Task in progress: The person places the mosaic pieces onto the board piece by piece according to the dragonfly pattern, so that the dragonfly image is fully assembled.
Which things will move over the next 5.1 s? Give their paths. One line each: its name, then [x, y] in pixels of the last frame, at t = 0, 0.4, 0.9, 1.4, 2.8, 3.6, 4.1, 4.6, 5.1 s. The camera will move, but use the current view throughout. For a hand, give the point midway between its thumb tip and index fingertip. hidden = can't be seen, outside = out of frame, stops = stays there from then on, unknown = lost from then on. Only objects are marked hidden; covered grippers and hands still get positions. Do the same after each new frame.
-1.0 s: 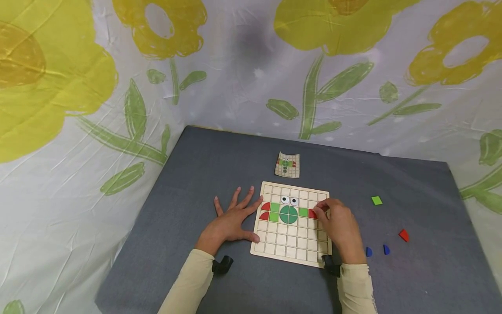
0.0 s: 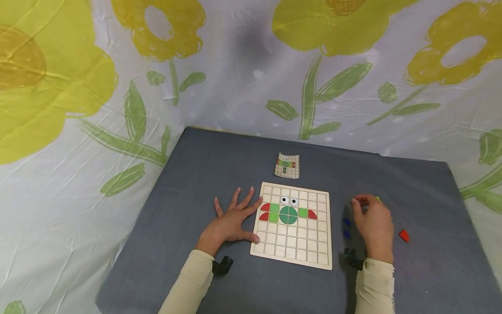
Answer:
light green square piece: [378, 198] [377, 199] [375, 201] [376, 200] [358, 209] [324, 214] [307, 223] stops
right hand: [346, 198] [358, 198] [367, 199] [368, 200] [349, 211] [317, 214] [300, 223] [297, 225] [296, 223]

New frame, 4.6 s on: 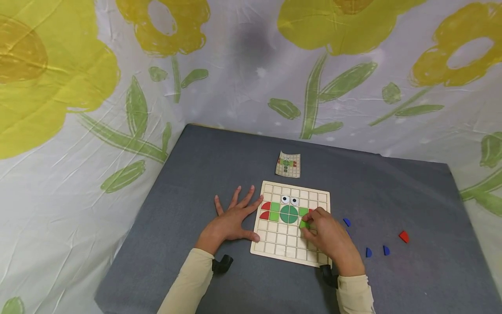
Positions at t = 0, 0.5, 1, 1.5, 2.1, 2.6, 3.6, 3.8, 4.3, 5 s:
red quarter-circle piece: [404, 236] [404, 236] [404, 236] [404, 236] [404, 236] [404, 236] [404, 234] [404, 234] [405, 232] [398, 224]
right hand: [297, 224] [296, 223] [296, 221] [296, 222] [316, 215] [366, 214] [400, 233] [398, 232] [394, 232] [387, 225]

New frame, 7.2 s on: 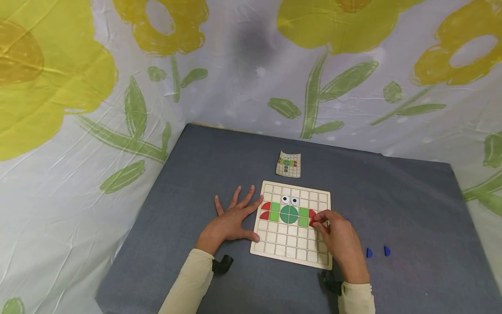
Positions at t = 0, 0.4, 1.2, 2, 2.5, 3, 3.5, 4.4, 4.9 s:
blue semicircle piece: [348, 222] [348, 222] [348, 222] [348, 222] [348, 222] [347, 223] [346, 223] [317, 215] [287, 226]
right hand: [308, 221] [308, 221] [308, 222] [306, 223] [306, 223] [335, 214] [339, 221] [313, 216] [280, 226]

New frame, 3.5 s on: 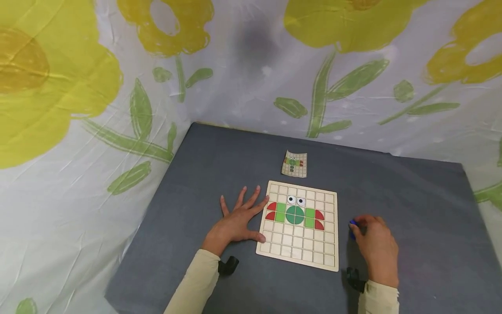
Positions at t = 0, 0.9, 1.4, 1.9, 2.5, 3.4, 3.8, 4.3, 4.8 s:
blue semicircle piece: [353, 224] [323, 217] [293, 227] [290, 232] [290, 231] hidden hidden hidden [287, 230]
right hand: [345, 222] [319, 218] [286, 226] [281, 230] [283, 231] [285, 231] [287, 228] [280, 230] [281, 228]

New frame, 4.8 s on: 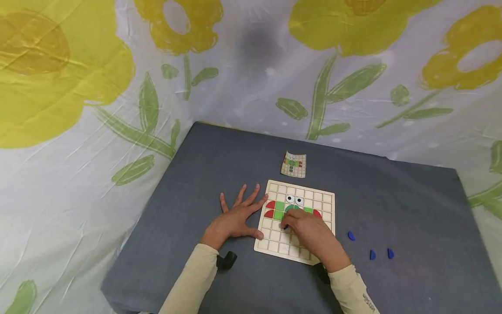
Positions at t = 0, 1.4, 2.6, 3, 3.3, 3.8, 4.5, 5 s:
blue semicircle piece: [351, 235] [351, 235] [351, 235] [351, 234] [351, 233] [349, 232] [328, 224] [307, 222]
right hand: [279, 226] [279, 230] [341, 225] [343, 233] [343, 233] [344, 231] [323, 225] [302, 223]

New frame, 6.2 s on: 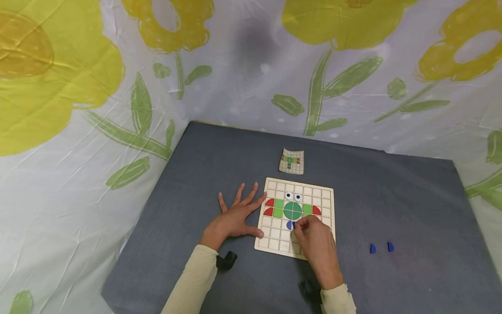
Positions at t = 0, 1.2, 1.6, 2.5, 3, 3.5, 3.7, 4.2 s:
blue semicircle piece: [391, 247] [391, 247] [389, 246] [386, 244] [377, 234] [315, 226] [298, 228] [287, 234]
right hand: [292, 225] [305, 224] [351, 228] [382, 243] [369, 232] [309, 225] [292, 228] [280, 230]

